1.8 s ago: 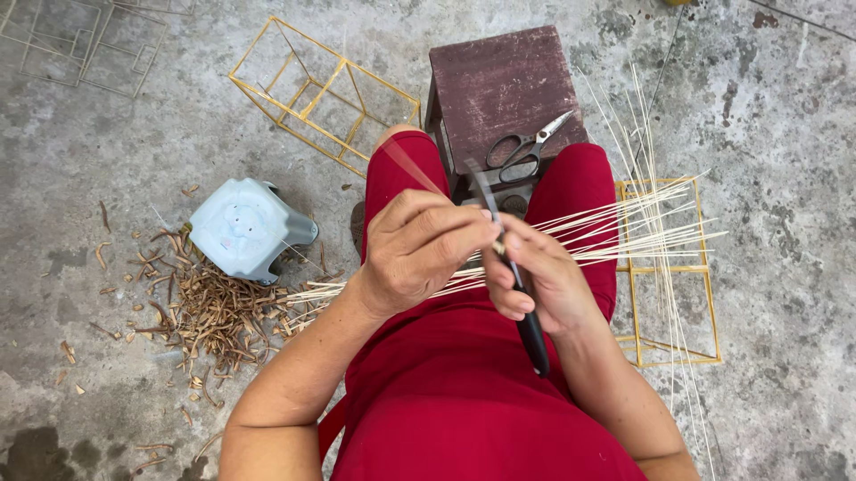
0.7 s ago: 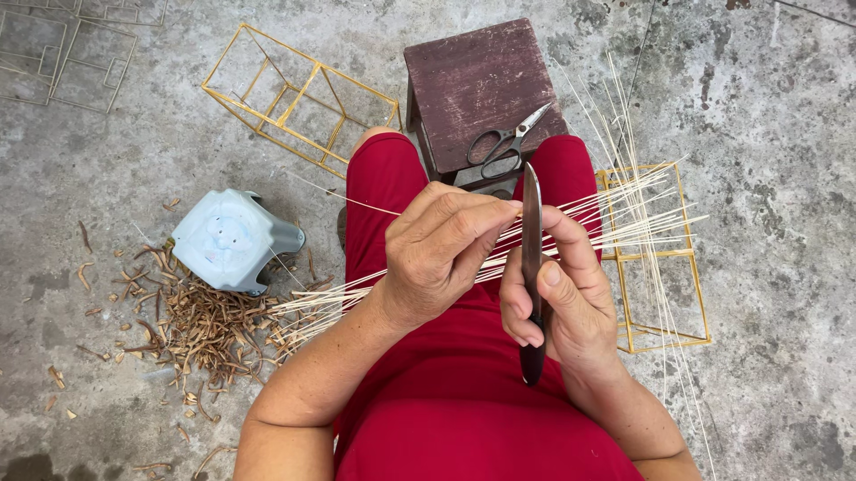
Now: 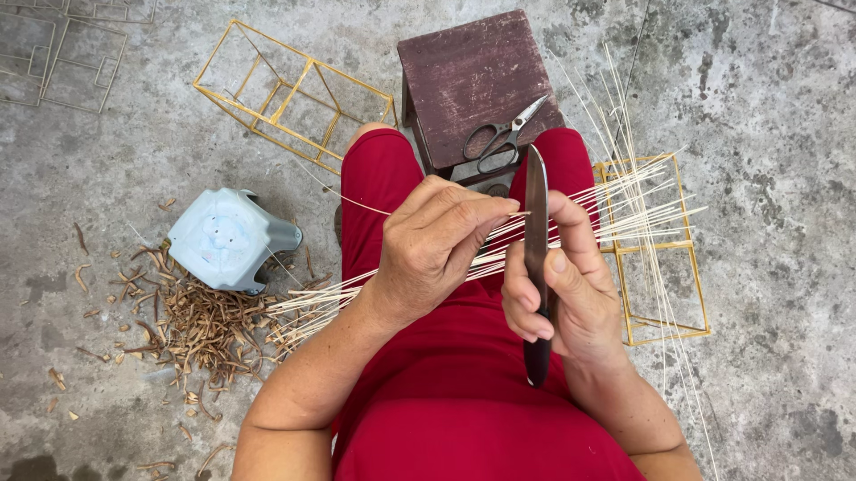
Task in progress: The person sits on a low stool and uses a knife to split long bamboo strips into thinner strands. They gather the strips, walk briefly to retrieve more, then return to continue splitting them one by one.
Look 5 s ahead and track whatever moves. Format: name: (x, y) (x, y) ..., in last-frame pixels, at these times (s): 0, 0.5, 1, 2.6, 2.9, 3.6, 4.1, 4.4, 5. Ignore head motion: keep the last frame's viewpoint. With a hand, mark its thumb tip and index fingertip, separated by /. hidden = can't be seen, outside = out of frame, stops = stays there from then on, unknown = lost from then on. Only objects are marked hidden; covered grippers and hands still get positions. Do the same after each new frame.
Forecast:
black-handled knife: (536, 265) (548, 256) (533, 243) (704, 196) (727, 226) (595, 222) (644, 241) (674, 233) (667, 236)
thin bamboo strip: (385, 214) (388, 205) (375, 196) (347, 143) (354, 91) (496, 208) (573, 199) (596, 196) (672, 139)
left hand: (507, 215)/(510, 202) (505, 211)/(511, 194) (548, 190)/(560, 146) unknown
right hand: (564, 254)/(540, 200) (574, 245)/(553, 198) (558, 226)/(540, 187) (730, 141)/(744, 114) (739, 192)/(704, 191) (586, 193)/(574, 176) (645, 215)/(634, 208) (671, 219)/(675, 196) (658, 207)/(646, 196)

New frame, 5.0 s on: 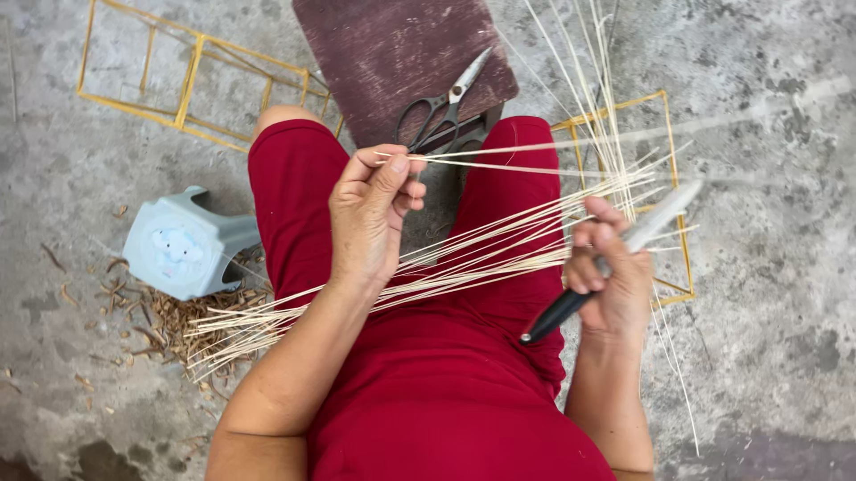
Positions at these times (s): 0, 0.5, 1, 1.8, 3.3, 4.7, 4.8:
black-handled knife: (611, 259) (526, 265) (703, 345) (601, 315) (592, 336) (524, 325) (524, 325)
thin bamboo strip: (609, 154) (711, 215) (588, 241) (515, 265) hidden hidden hidden
bundle of bamboo strips: (452, 267) (452, 267) (452, 267) (452, 267) (431, 293) (429, 303) (426, 306)
left hand: (396, 160)/(401, 153) (465, 226)/(464, 223) (336, 247)/(333, 244) (254, 305)/(250, 301) (390, 259)/(399, 250) (432, 286)/(425, 290) (433, 286)/(425, 291)
right hand: (600, 227)/(591, 204) (489, 244)/(488, 241) (694, 299)/(686, 324) (603, 277)/(586, 270) (576, 305)/(564, 282) (499, 311)/(496, 288) (500, 309)/(496, 287)

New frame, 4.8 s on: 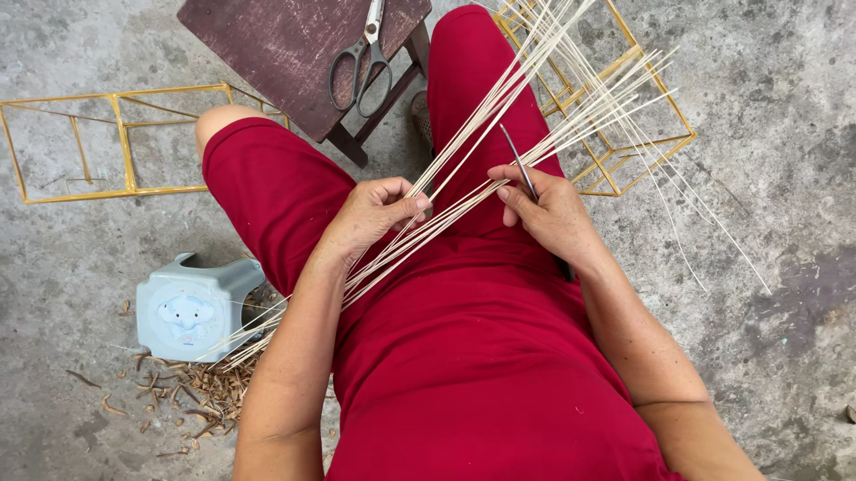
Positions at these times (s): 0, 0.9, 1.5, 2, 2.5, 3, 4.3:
black-handled knife: (532, 195) (528, 174) (533, 178) (587, 141) (780, 108) (699, 71) (488, 214)
thin bamboo strip: hidden (468, 196) (470, 196) (532, 157) (639, 113) (405, 148) (368, 205)
bundle of bamboo strips: (428, 211) (425, 206) (425, 208) (424, 207) (412, 222) stops
left hand: (428, 196)/(425, 207) (421, 191)/(422, 196) (422, 200)/(419, 197) (419, 195)/(422, 199) (399, 186)/(409, 158) (286, 293)/(298, 269) (344, 299)/(312, 312)
right hand: (502, 189)/(489, 174) (496, 157)/(488, 169) (496, 164)/(496, 180) (566, 106)/(559, 118) (801, 49)/(788, 60) (697, 21)/(668, 30) (462, 205)/(432, 198)

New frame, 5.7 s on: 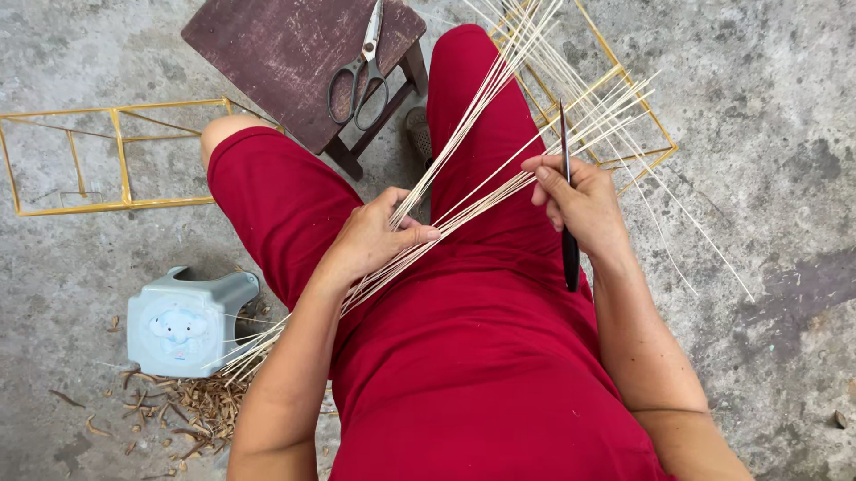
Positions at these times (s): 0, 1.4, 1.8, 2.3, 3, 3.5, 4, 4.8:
black-handled knife: (568, 194) (705, 123) (825, 141) (656, 46) (518, 1) (449, 233) (444, 231) (443, 226)
thin bamboo strip: (481, 203) (591, 140) (654, 135) (540, 157) (319, 95) (346, 137) (370, 152) (372, 141)
bundle of bamboo strips: (428, 216) (420, 225) (384, 248) stops
left hand: (437, 236)/(413, 205) (422, 220)/(426, 217) (421, 224)/(399, 166) (435, 322)/(460, 322) (336, 248)/(321, 238) (355, 157)/(335, 126) (365, 165)/(356, 124) (373, 162)/(361, 115)
right hand: (539, 168)/(525, 166) (713, 71)/(699, 81) outside outside outside (466, 222)/(403, 113) (453, 213)/(401, 130) (446, 208)/(405, 124)

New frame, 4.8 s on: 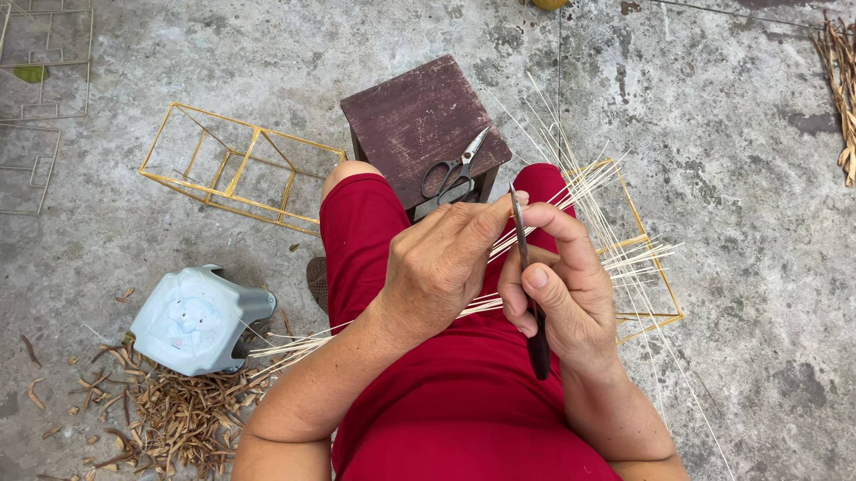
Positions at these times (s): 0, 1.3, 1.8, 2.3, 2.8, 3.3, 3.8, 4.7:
black-handled knife: (528, 281) (530, 285) (538, 281) (551, 274) (534, 278) (532, 231) (547, 224) (591, 251)
thin bamboo strip: (508, 210) (512, 216) (517, 230) (530, 218) (522, 233) (491, 215) (526, 206) (580, 225)
left hand: (494, 224)/(516, 192) (506, 226)/(516, 198) (514, 238)/(517, 220) (512, 235)/(519, 217) (494, 256)/(474, 207) (392, 317)/(381, 313) (328, 289)/(296, 227) (402, 300)/(418, 293)
right hand: (539, 267)/(524, 209) (543, 264)/(523, 222) (549, 258)/(533, 219) (564, 250)/(545, 214) (538, 272)/(531, 226) (521, 216)/(527, 179) (527, 225)/(541, 197) (588, 225)/(594, 208)

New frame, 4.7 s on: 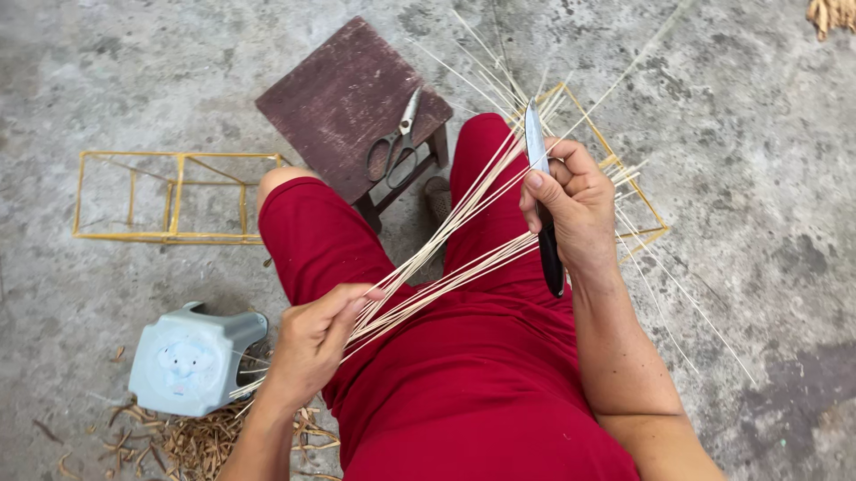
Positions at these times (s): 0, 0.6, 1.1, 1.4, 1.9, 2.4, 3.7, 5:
black-handled knife: (543, 198) (623, 185) (695, 191) (723, 212) (678, 243) (624, 274) (583, 293) (715, 244)
thin bamboo strip: (524, 174) (524, 211) (504, 257) (523, 275) (446, 231) (440, 238) hidden hidden
bundle of bamboo strips: (428, 267) (428, 267) (428, 267) (428, 267) (428, 267) (428, 267) (439, 274) (425, 286)
left hand: (363, 300)/(378, 288) (290, 344)/(305, 333) (272, 371)/(288, 356) (270, 381)/(285, 363) (331, 324)/(340, 308) (320, 339)/(324, 319) (442, 286)/(440, 277) (410, 337)/(416, 334)
right hand: (532, 172)/(536, 151) (621, 154)/(628, 140) (707, 150)/(705, 151) (752, 171)/(747, 174) (691, 199)/(687, 191) (606, 239)/(606, 228) (568, 255)/(560, 262) (731, 185)/(713, 206)

